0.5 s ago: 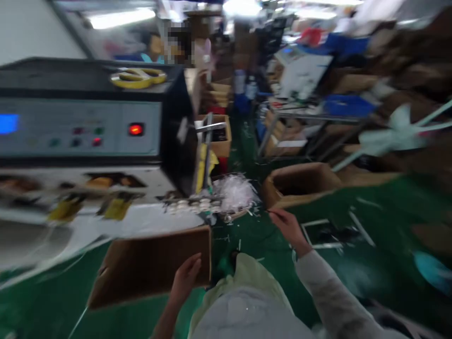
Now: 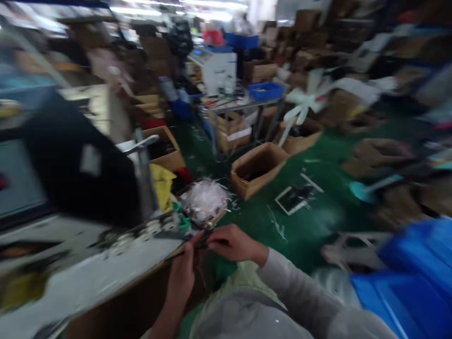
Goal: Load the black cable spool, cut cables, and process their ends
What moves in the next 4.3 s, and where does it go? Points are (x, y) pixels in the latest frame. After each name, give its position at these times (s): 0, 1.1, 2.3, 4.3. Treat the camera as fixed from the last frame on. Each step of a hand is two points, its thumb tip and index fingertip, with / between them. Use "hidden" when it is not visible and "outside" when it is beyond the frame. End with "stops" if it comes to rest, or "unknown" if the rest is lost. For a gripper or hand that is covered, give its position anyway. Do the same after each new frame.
long black cable: (203, 242) (199, 214) (184, 225) (154, 240)
left hand: (193, 241)/(204, 235) (178, 234)/(182, 230) (132, 267)/(136, 258) outside
right hand: (210, 250)/(207, 252) (206, 210)/(206, 213) (195, 218)/(197, 215) (202, 222)/(206, 219)

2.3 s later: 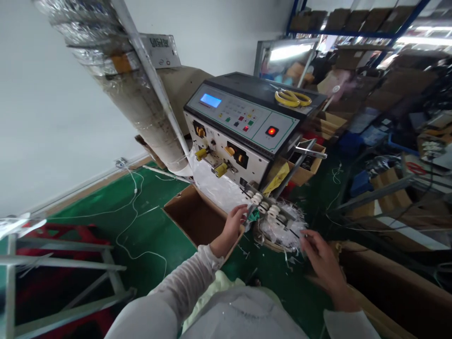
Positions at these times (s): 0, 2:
long black cable: (288, 229) (266, 211)
left hand: (247, 208)/(248, 204) (209, 165)/(213, 166)
right hand: (302, 238)/(299, 235) (295, 243)/(295, 243)

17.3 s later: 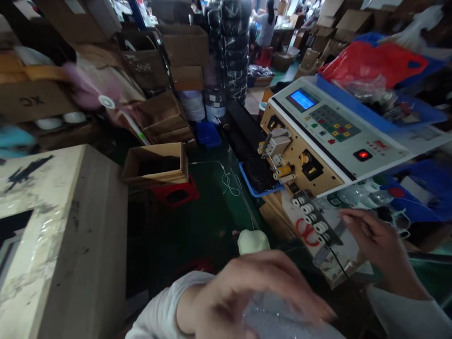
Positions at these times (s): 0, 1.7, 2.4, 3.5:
left hand: (263, 311)/(293, 286) (172, 184)/(175, 185) (232, 139)/(236, 139) (236, 143)/(240, 142)

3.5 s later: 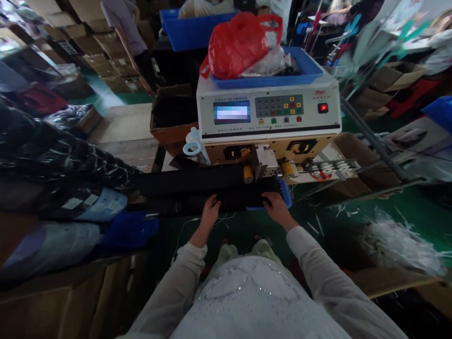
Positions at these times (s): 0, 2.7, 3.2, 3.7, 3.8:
right hand: (265, 201)/(260, 196) outside outside outside outside

